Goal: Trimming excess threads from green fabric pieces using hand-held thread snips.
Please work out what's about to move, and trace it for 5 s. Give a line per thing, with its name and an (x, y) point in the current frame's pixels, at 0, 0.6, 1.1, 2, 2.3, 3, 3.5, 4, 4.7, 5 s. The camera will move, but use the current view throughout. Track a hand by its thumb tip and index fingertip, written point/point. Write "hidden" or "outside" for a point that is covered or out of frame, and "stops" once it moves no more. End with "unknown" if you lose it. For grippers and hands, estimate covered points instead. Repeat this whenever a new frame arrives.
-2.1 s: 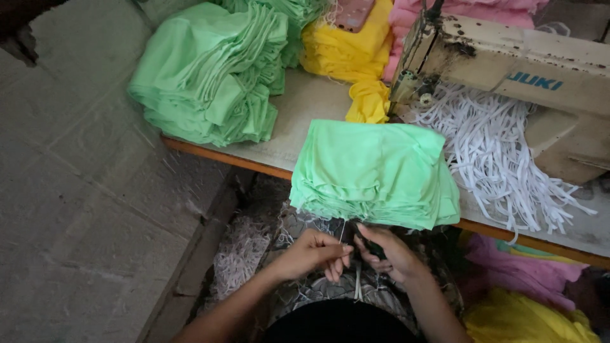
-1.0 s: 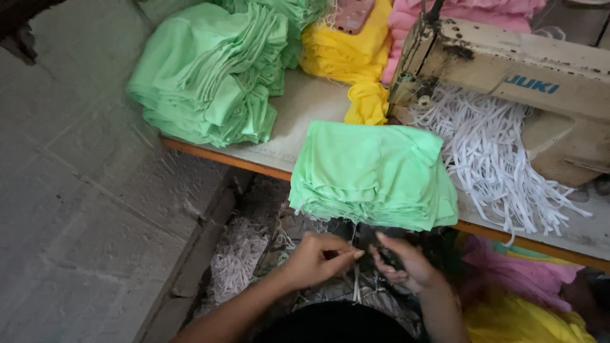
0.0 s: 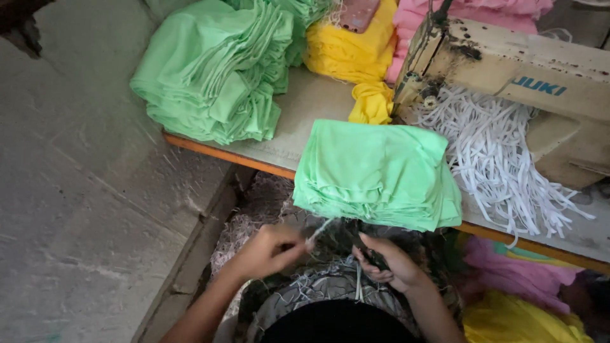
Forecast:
black thread snips: (372, 254) (372, 262) (373, 259) (358, 255) (362, 252) (358, 256) (357, 260) (356, 259) stops
left hand: (308, 245)/(306, 255) (304, 226)/(296, 211) (328, 230)/(336, 232) (337, 249)/(345, 257) (335, 248)/(344, 255) (337, 258)/(347, 262) (336, 259)/(342, 267) (336, 259)/(342, 268) (332, 269)/(321, 271) (330, 269)/(318, 274)
right hand: (362, 236)/(360, 259) (361, 243)/(361, 267) (367, 243)/(364, 267) (351, 239)/(350, 264) (354, 237)/(351, 258) (353, 245)/(348, 269) (354, 247)/(354, 271) (350, 245)/(342, 268) (347, 250)/(350, 273) (348, 244)/(346, 267)

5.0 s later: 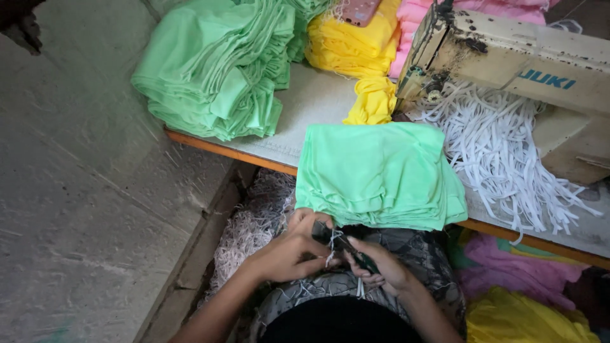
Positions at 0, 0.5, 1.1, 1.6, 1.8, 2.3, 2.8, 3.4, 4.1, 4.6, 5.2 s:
black thread snips: (356, 253) (354, 250) (489, 213) (465, 169) (462, 180) (433, 157) (562, 140) hidden hidden (477, 142) (446, 178)
small stack of green fabric pieces: (379, 176) (379, 176) (379, 176) (378, 181) (370, 187) (331, 214) (411, 185) (471, 176) (379, 160) (384, 150) (386, 142)
left hand: (333, 264)/(321, 269) (336, 267)/(329, 273) (309, 165)/(307, 169) (399, 151)/(389, 132) (394, 155)/(386, 145) (352, 158)/(368, 167) (339, 162)/(344, 148) (369, 110)/(381, 59) (350, 105)/(335, 101) (410, 152)/(400, 130) (395, 178)/(398, 167)
right hand: (351, 239)/(350, 262) (344, 235)/(349, 258) (467, 216)/(481, 205) (429, 178)/(455, 175) (419, 192)/(441, 189) (433, 152)/(418, 155) (468, 149)/(492, 139) (558, 169)/(596, 148) (425, 148)/(445, 144) (430, 141)/(463, 143) (419, 175)/(429, 169)

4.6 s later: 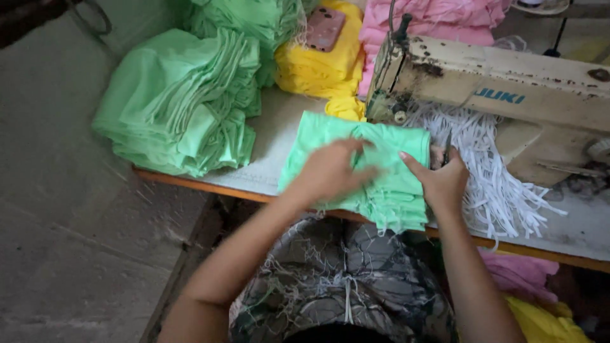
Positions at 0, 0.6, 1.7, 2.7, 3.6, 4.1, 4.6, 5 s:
black thread snips: (445, 154) (419, 194) (425, 217) (375, 227) (378, 221) (376, 227) (349, 208) (352, 211)
left hand: (381, 173)/(370, 151) (370, 200)/(372, 188) (361, 213)/(367, 206) (350, 212)/(353, 222) (352, 217)/(349, 218) (339, 191)/(339, 191) (327, 205)/(331, 206) (329, 201)/(334, 197)
right hand: (401, 157)/(432, 156) (393, 193)/(403, 186) (391, 225)/(395, 220) (373, 204)/(364, 225) (375, 200)/(365, 222) (373, 203)/(362, 227) (340, 185)/(337, 209) (343, 185)/(340, 210)

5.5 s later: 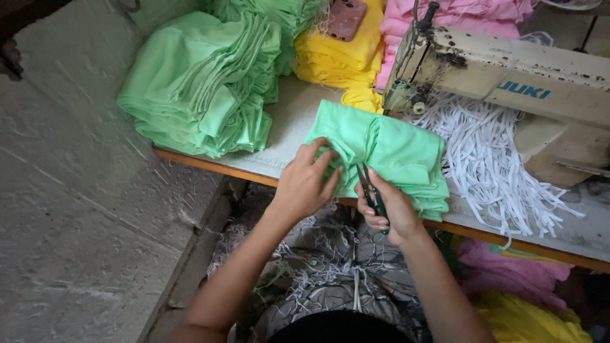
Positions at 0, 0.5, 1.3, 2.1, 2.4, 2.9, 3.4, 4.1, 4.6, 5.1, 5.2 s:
black thread snips: (371, 192) (373, 202) (365, 217) (365, 218) (359, 209) (369, 210) (364, 188) (360, 213) (360, 205) (369, 164) (383, 162)
left hand: (340, 169)/(336, 158) (335, 171)/(344, 160) (341, 175)/(345, 155) (340, 202)/(340, 201) (338, 207)/(339, 207) (344, 192)/(346, 160) (328, 183)/(332, 178) (332, 201)/(338, 205) (335, 202)/(340, 204) (326, 184)/(326, 168) (325, 178)/(328, 167)
right hand: (372, 168)/(358, 194) (374, 175)/(358, 200) (365, 192)/(352, 214) (364, 191)/(350, 215) (358, 180)/(349, 208) (370, 185)/(355, 209) (341, 184)/(348, 180) (350, 183)/(358, 209) (351, 180)/(348, 198) (351, 166)/(353, 156) (360, 156)/(361, 149)

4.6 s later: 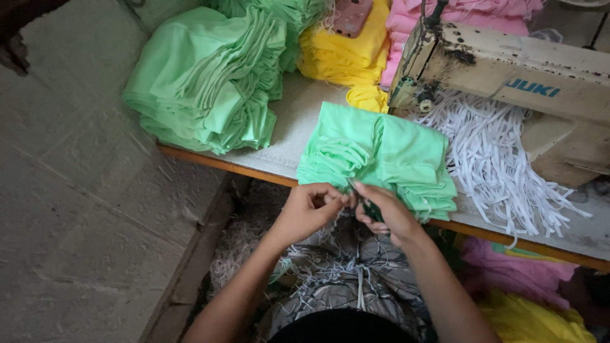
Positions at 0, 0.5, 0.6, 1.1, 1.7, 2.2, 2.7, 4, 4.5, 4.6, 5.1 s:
black thread snips: (367, 205) (377, 164) (391, 162) (365, 161) (384, 155) (379, 154) (385, 170) (366, 208) (365, 191) (360, 187) (360, 215)
left hand: (342, 201)/(347, 204) (333, 183)/(333, 167) (332, 178)/(335, 167) (335, 176)/(335, 155) (348, 165)/(343, 160) (340, 166)/(336, 175) (339, 176)/(333, 171) (327, 210)/(329, 195) (327, 182)/(326, 176) (326, 193)/(333, 185) (337, 201)/(341, 203)
right hand: (358, 179)/(355, 198) (359, 166)/(361, 156) (367, 155)/(369, 149) (348, 160)/(357, 156) (357, 157)/(370, 142) (357, 159)/(355, 152) (361, 176)/(360, 171) (366, 175)/(348, 199) (337, 194)/(349, 190) (338, 193)/(342, 191) (336, 218)/(340, 213)

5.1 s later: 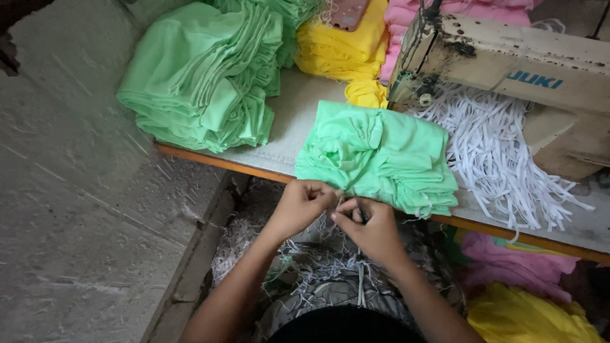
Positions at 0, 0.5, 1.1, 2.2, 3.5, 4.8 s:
black thread snips: (359, 212) (361, 221) (364, 209) (356, 214) (365, 223) (362, 213)
left hand: (336, 198)/(340, 200) (326, 208)/(332, 213) (336, 191)/(333, 184) (325, 193)/(328, 192) (333, 218)/(334, 223) (323, 209)/(325, 211)
right hand: (336, 214)/(340, 209) (353, 191)/(341, 218) (362, 184)/(350, 210) (349, 188)/(342, 214) (355, 202)/(351, 227) (352, 191)/(351, 215)

